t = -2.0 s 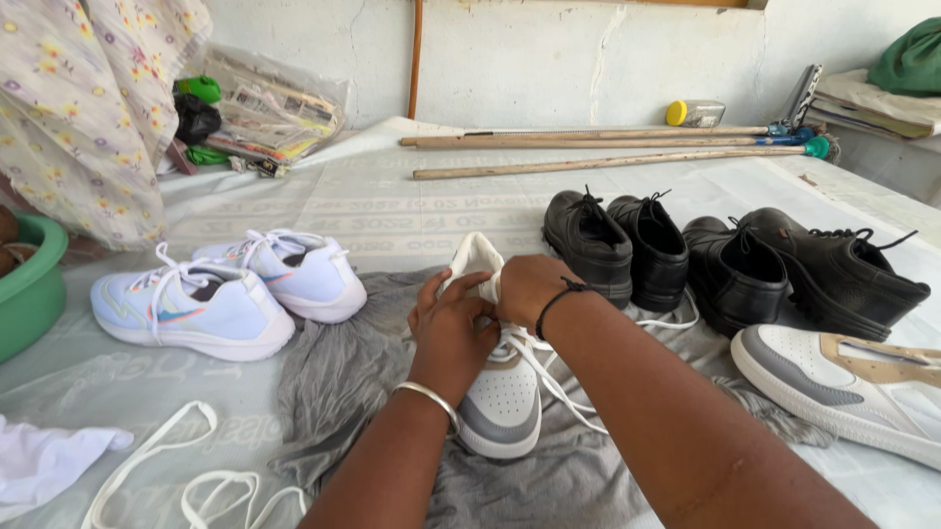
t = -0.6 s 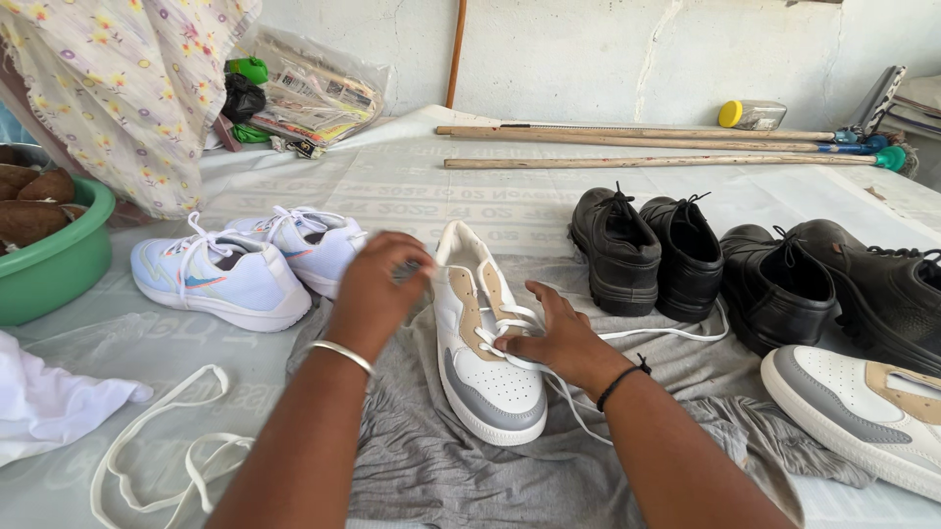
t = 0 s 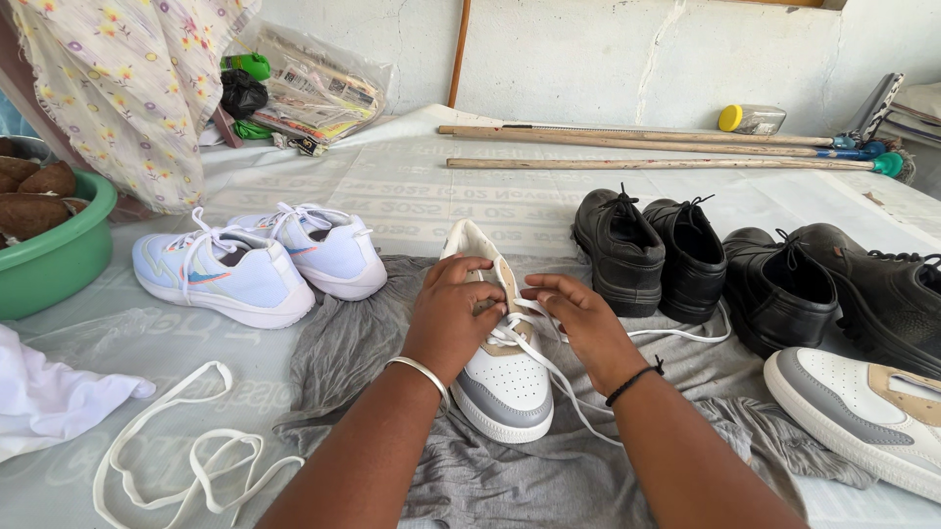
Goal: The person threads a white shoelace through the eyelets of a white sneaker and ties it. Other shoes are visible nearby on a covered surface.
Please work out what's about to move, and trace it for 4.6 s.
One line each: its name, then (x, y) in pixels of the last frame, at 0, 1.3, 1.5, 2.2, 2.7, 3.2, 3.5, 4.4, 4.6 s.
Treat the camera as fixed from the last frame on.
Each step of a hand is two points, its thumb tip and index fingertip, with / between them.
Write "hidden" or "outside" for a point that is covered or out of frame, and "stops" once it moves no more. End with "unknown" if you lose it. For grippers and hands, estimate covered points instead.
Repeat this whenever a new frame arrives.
white shoelace: (515, 326) (503, 307) (508, 325) stops
left hand: (502, 310)/(504, 296) (327, 245)/(322, 235) (456, 273)/(461, 260) (479, 274)/(473, 273) (476, 281)/(476, 272) (515, 319)/(517, 310) (498, 296)/(494, 296) (510, 323)/(506, 292) (510, 319)/(511, 300)
right hand: (542, 298)/(524, 282) (538, 278)/(515, 270) (536, 280)/(513, 270) (532, 281)/(511, 279) (532, 279)/(527, 260) (538, 291)/(523, 271) (529, 297)/(519, 272) (531, 323)/(522, 311) (530, 320)/(519, 309)

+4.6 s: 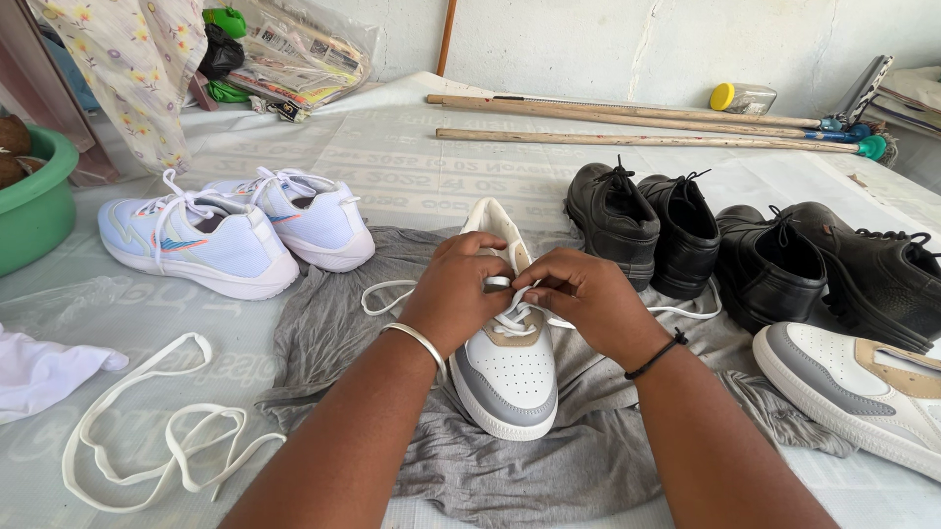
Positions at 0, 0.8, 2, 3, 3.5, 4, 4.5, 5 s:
white shoelace: (513, 307) (512, 313) (511, 307) (493, 302) (498, 303) (514, 317) (491, 287) (433, 294)
left hand: (508, 299)/(509, 279) (499, 264)/(496, 256) (488, 272)/(494, 260) (496, 297)/(492, 293) (454, 256)/(474, 279) (465, 264)/(483, 287) (403, 231)/(432, 244) (198, 230)/(226, 225)
right hand: (529, 299)/(519, 288) (537, 291)/(523, 283) (542, 311)/(532, 294) (501, 286)/(475, 276) (696, 267)/(647, 141) outside (691, 212)/(649, 195) (559, 277)/(549, 275)

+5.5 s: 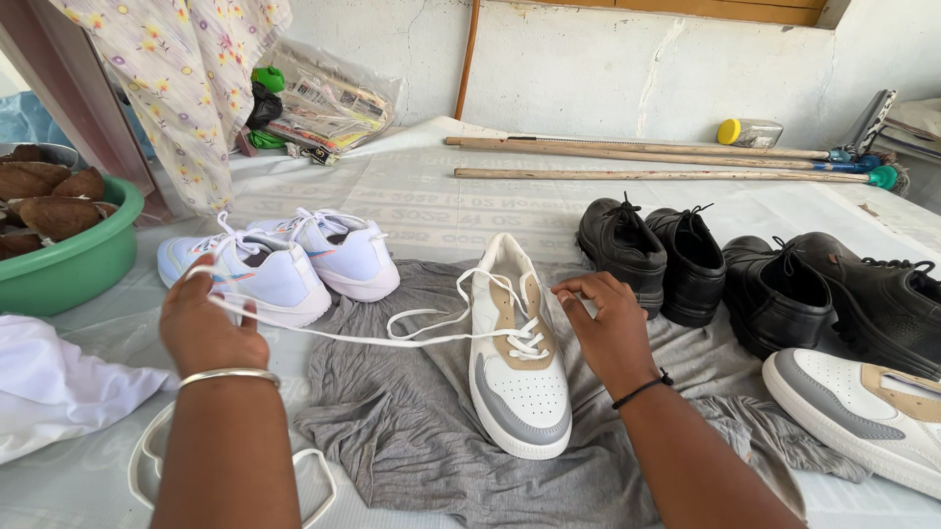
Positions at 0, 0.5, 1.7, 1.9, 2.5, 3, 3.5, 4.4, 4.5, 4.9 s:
white shoelace: (456, 335) (500, 309) (502, 328) (502, 330) (505, 335) (505, 322) (509, 323) (509, 330) stops
left hand: (203, 275)/(204, 259) (486, 307)/(492, 303) (488, 318)/(484, 329) (486, 316)/(482, 336) (489, 314)/(485, 333) (497, 330)/(489, 332) (498, 322)/(489, 330) (492, 315)/(487, 320) (489, 314)/(485, 317) (499, 317)/(491, 312)
right hand: (565, 300)/(558, 298) (504, 326)/(513, 296) (528, 332)/(519, 323) (524, 328)/(512, 317) (521, 330)/(514, 320) (522, 337)/(514, 325) (519, 331)/(512, 320) (523, 325)/(521, 312) (529, 326)/(525, 317) (522, 330)/(514, 311)

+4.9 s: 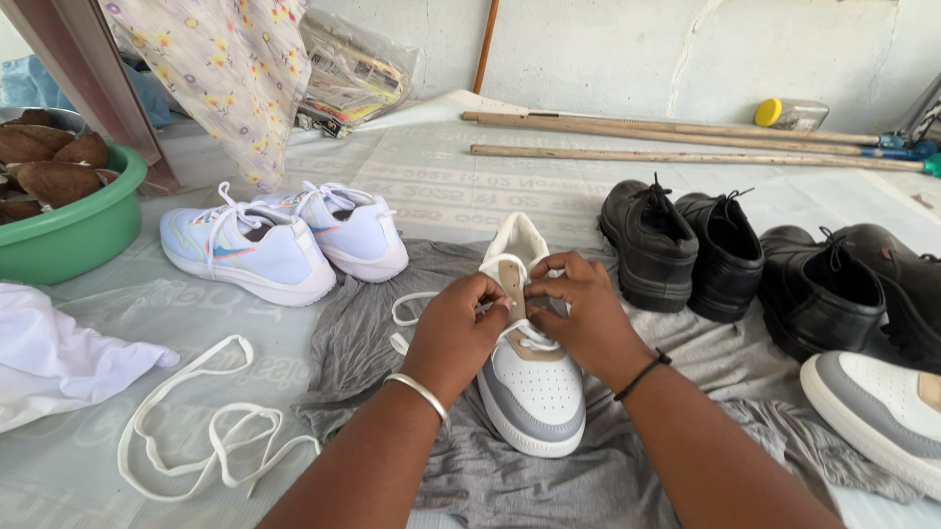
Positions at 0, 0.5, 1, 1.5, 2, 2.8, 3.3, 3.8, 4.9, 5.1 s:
white shoelace: (519, 319) (516, 322) (515, 320) (534, 311) (522, 321) (524, 325) (527, 330) (524, 335) (551, 311) (545, 322)
white sneaker with grey and tan trim: (528, 341) (528, 344) (523, 346) (527, 345) (526, 339) (521, 355) (523, 353) (522, 356) (525, 359) (528, 362)
left hand: (508, 303)/(500, 297) (510, 307)/(513, 288) (521, 334)/(517, 277) (524, 327)/(514, 291) (490, 309)/(521, 266) (494, 298)/(522, 273) (496, 297)/(519, 268) (499, 300)/(520, 272) (506, 310)/(524, 278) (503, 310)/(524, 276)
right hand: (533, 317)/(526, 297) (527, 320)/(528, 309) (528, 318)/(526, 309) (633, 255)/(631, 260) (542, 321)/(531, 300) (578, 271)/(574, 265) (553, 300)/(546, 288) (536, 311)/(536, 305) (715, 248)/(712, 255) (673, 260)/(689, 246)

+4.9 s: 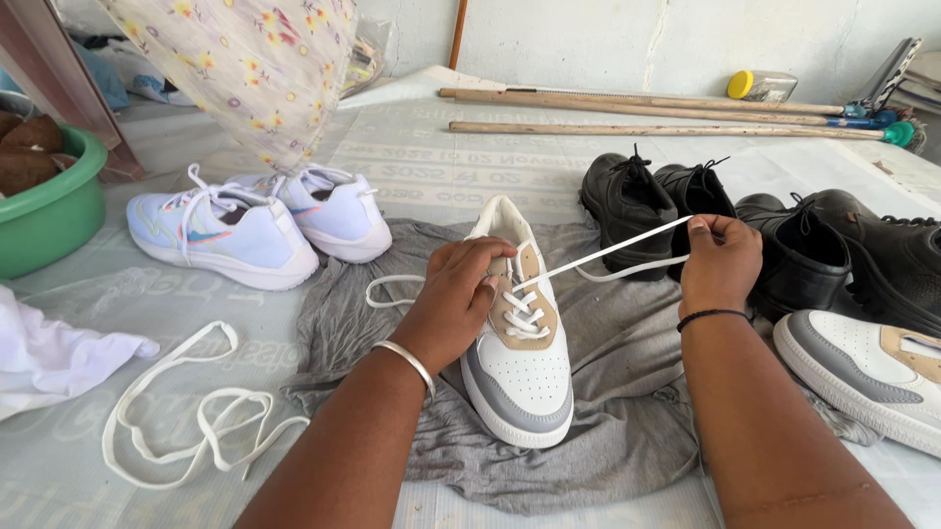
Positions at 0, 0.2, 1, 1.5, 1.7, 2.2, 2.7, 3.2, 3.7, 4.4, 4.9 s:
white shoelace: (537, 287) (532, 297) (522, 282) (522, 300) (524, 298) (523, 300) (518, 292) (513, 266) (496, 253) (476, 288) (501, 296)
left hand: (494, 284)/(512, 251) (492, 284)/(511, 250) (512, 309)/(524, 260) (507, 291)/(513, 243) (516, 294)/(514, 247) (503, 288)/(512, 244) (460, 272)/(441, 236) (457, 257)/(455, 234) (522, 273)/(527, 263) (157, 239)/(172, 222) (421, 219)/(447, 248)
right hand: (694, 220)/(692, 227) (655, 232)/(669, 219) (450, 387)/(435, 293) (532, 286)/(542, 271) (533, 273)/(538, 262) (541, 262)/(543, 255) (487, 239)/(486, 234) (498, 141)/(482, 140) (422, 94)/(397, 83) (523, 262)/(516, 243) (521, 266)/(512, 247)

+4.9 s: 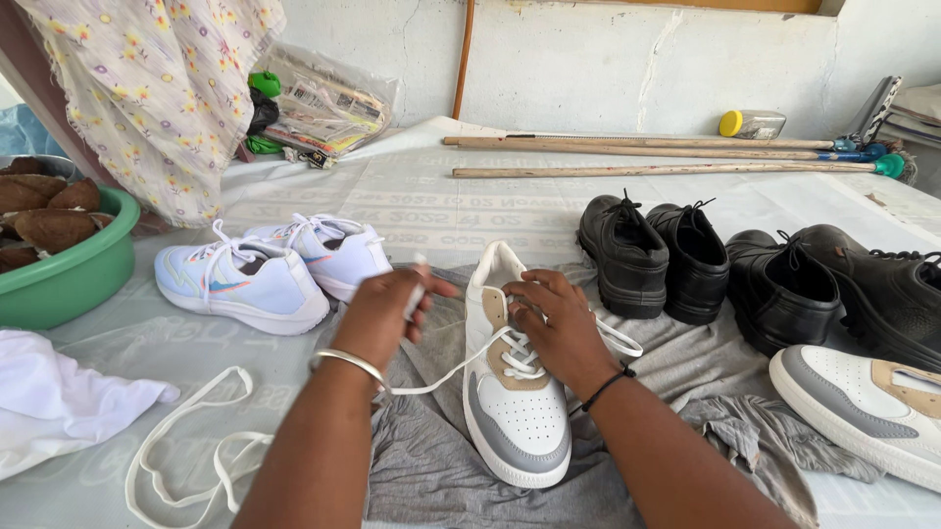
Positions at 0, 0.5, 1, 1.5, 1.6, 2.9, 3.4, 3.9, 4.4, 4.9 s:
left hand: (419, 271)/(445, 297) (459, 306)/(469, 304) (482, 315)/(473, 313) (480, 311)/(470, 310) (482, 311)/(472, 308) (499, 319)/(488, 315) (491, 314)/(485, 310) (509, 347)/(499, 291) (509, 336)/(488, 284) (509, 333)/(492, 286)
right hand: (516, 311)/(508, 293) (516, 316)/(506, 297) (510, 330)/(498, 306) (510, 331)/(500, 311) (510, 331)/(500, 311) (510, 331)/(502, 314) (506, 330)/(500, 314) (516, 330)/(506, 316) (506, 322)/(494, 312) (513, 319)/(505, 316)

